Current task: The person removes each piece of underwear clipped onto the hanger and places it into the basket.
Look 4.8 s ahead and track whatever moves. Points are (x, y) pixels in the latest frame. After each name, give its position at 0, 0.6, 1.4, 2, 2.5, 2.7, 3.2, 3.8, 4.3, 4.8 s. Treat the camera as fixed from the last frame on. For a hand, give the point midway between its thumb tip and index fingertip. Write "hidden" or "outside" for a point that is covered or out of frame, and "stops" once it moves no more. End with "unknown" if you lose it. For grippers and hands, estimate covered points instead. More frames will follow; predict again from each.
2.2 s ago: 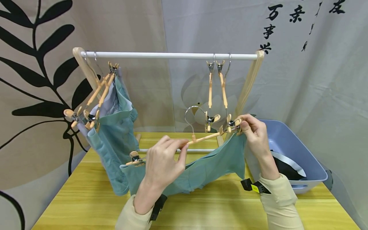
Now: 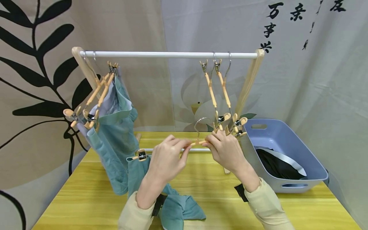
wooden clip hanger: (197, 143) (200, 142) (204, 141) stops
left hand: (188, 146) (170, 139) (156, 145) (156, 150) (155, 150) (155, 150) (154, 150) (153, 150) (152, 149) (156, 145)
right hand: (202, 143) (205, 142) (209, 140) stops

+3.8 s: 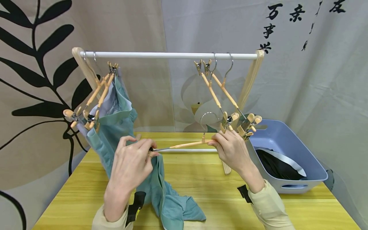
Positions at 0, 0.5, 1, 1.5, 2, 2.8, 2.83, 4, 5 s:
wooden clip hanger: (204, 142) (203, 142) (204, 141) (200, 142) (196, 143) (187, 138) (187, 138) (174, 120) (167, 103)
teal underwear: (167, 198) (168, 201) (175, 207) (175, 207) (175, 207) (171, 211) (171, 211) (204, 171) (278, 133)
left hand: (153, 150) (153, 149) (156, 145) (185, 144) (179, 145) (171, 141) (171, 141) (158, 125) (149, 110)
right hand: (208, 142) (207, 142) (209, 142) (205, 143) (199, 143) (161, 212) (161, 211) (201, 164) (283, 124)

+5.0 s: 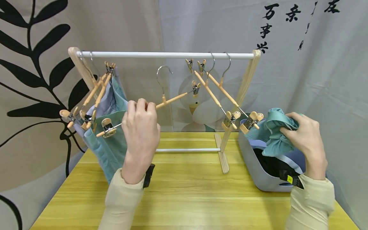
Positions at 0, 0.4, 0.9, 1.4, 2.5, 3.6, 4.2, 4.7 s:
wooden clip hanger: (164, 103) (158, 99) (156, 85) (161, 78) (170, 85) (175, 87) stops
teal underwear: (275, 132) (282, 137) (281, 146) (280, 153) (269, 159) (281, 159) stops
left hand: (147, 110) (140, 106) (139, 94) (148, 88) (158, 96) (176, 100) (183, 115) (162, 113)
right hand: (280, 123) (288, 128) (284, 136) (279, 143) (268, 151) (242, 134) (233, 118) (229, 118)

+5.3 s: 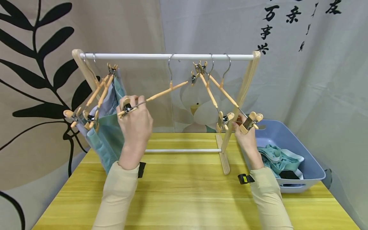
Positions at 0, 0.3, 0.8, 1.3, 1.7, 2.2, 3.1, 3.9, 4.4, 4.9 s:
wooden clip hanger: (106, 89) (106, 89) (106, 88) (105, 88) (106, 88) (108, 85) (117, 95) (130, 113) (139, 122) (151, 128)
teal underwear with pale waistband: (109, 139) (109, 139) (99, 137) (129, 130) (131, 130) (133, 130) (135, 134) (143, 146) (150, 156) (157, 162)
left hand: (138, 101) (122, 95) (105, 88) (98, 96) (98, 97) (99, 93) (105, 107) (116, 123) (125, 131) (135, 135)
right hand: (230, 118) (230, 118) (230, 119) (230, 119) (230, 119) (230, 119) (230, 119) (230, 119) (230, 119) (228, 127)

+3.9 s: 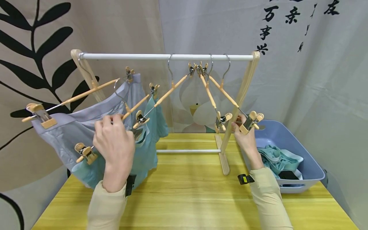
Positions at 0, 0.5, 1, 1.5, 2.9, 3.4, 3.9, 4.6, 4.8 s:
wooden clip hanger: (129, 113) (138, 122) (150, 128) (168, 133) (186, 143) (188, 144) (192, 146) (199, 147) (199, 147)
teal underwear with pale waistband: (142, 147) (149, 157) (156, 163) (167, 166) (184, 175) (179, 189) (177, 197) stops
left hand: (115, 123) (124, 131) (134, 135) (153, 138) (170, 144) (172, 145) (174, 146) (157, 142) (154, 144)
right hand: (229, 119) (229, 119) (227, 127) (216, 130) (219, 132) (221, 132) (203, 139) (201, 148) (201, 148)

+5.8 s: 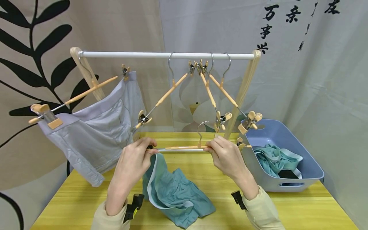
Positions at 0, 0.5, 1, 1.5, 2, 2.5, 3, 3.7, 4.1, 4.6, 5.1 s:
wooden clip hanger: (200, 147) (199, 147) (199, 147) (199, 147) (194, 150) (192, 150) (187, 147) (184, 145) (179, 144) (175, 144) (172, 143)
teal underwear with pale waistband: (175, 195) (175, 195) (174, 196) (179, 202) (179, 202) (179, 202) (179, 202) (176, 201) (187, 196) (226, 160) (268, 141)
left hand: (154, 149) (153, 150) (152, 150) (152, 148) (175, 147) (182, 152) (176, 149) (173, 148) (169, 147) (165, 146) (162, 146)
right hand: (202, 149) (202, 149) (202, 149) (201, 149) (197, 150) (194, 149) (164, 185) (170, 203) (186, 191) (228, 157) (273, 134)

